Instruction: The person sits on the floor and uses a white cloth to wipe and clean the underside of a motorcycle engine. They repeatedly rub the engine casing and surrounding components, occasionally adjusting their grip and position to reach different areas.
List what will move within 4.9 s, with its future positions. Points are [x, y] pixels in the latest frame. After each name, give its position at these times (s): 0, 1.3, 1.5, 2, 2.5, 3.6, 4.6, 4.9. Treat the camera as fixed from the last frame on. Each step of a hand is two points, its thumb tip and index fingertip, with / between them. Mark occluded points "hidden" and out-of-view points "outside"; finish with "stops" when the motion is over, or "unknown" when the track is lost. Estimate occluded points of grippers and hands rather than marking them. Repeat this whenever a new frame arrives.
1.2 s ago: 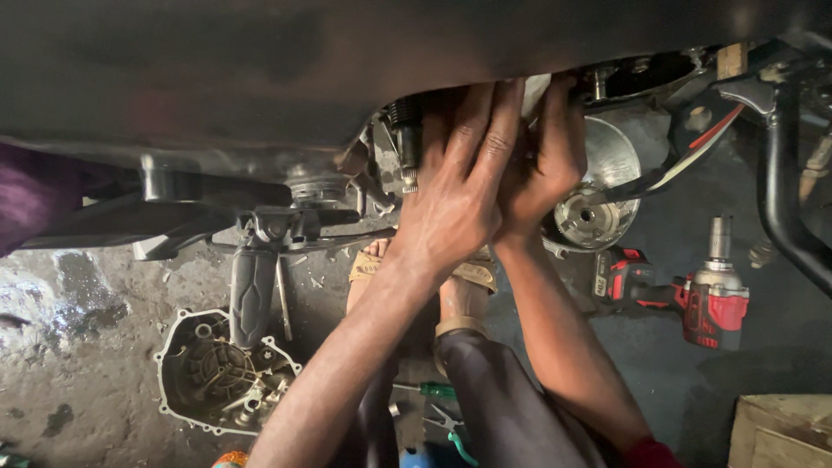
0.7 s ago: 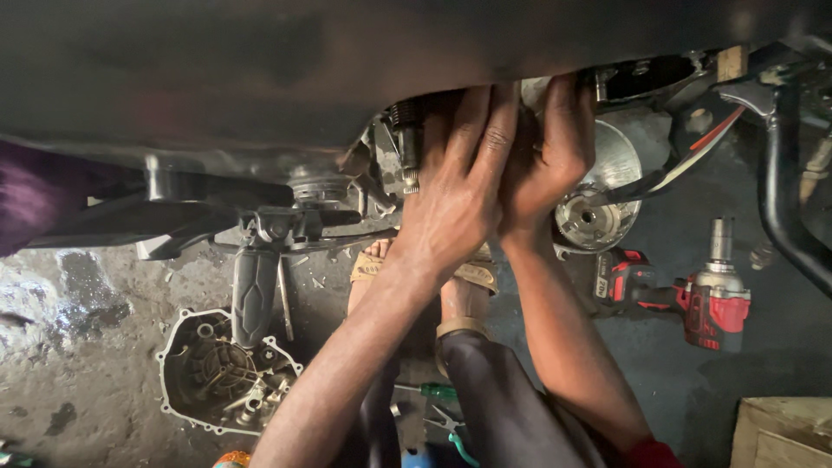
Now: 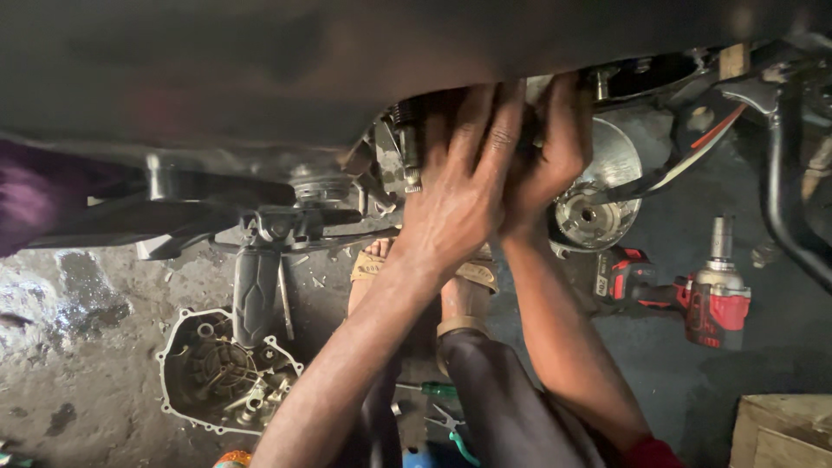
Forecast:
white-handled pliers: [537, 90] [541, 73] [537, 72] [539, 70] [555, 63] [565, 80] [534, 87] [540, 91]
left hand: [487, 174]/[515, 90] [482, 165]/[527, 91] [485, 161]/[524, 84] [480, 155]/[529, 86] [480, 158]/[541, 89] [523, 146]/[581, 78] [545, 170]/[525, 84] [552, 170]/[533, 83]
right hand: [506, 98]/[559, 59] [496, 112]/[532, 75] [501, 110]/[520, 81] [497, 107]/[509, 90] [494, 110]/[523, 82] [505, 115]/[510, 63] [498, 107]/[497, 99] [498, 113]/[492, 107]

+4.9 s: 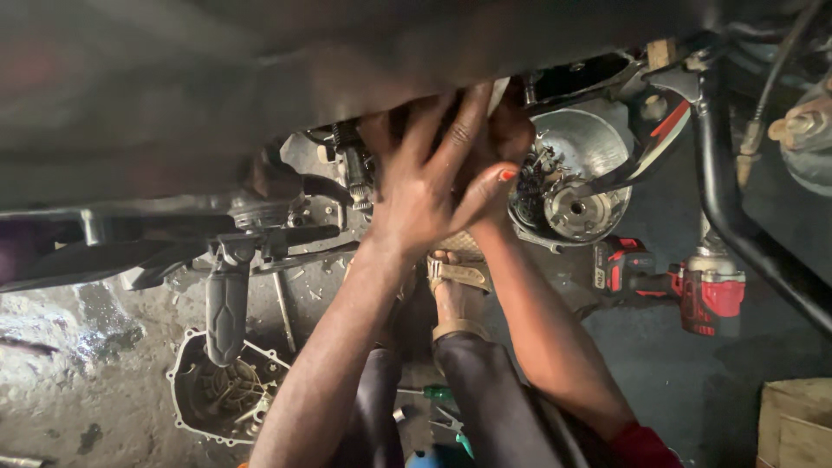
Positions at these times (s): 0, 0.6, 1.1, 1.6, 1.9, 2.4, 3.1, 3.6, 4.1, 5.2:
white-handled pliers: [498, 94] [482, 98] [487, 84] hidden hidden hidden hidden hidden hidden [521, 199]
left hand: [511, 172]/[478, 90] [502, 159]/[467, 89] [488, 139]/[475, 77] [514, 132]/[510, 75] [493, 148]/[478, 94] [500, 143]/[495, 89] [503, 153]/[497, 101] [497, 149]/[496, 93] [498, 152]/[507, 92] [448, 131]/[432, 102]
right hand: [457, 120]/[456, 113] [459, 130]/[455, 127] [447, 133]/[453, 106] [430, 96]/[488, 81] [439, 110]/[483, 90] [446, 119]/[481, 97] [448, 125]/[483, 102] [443, 124]/[477, 101] [446, 132]/[481, 110] [526, 200]/[512, 195]

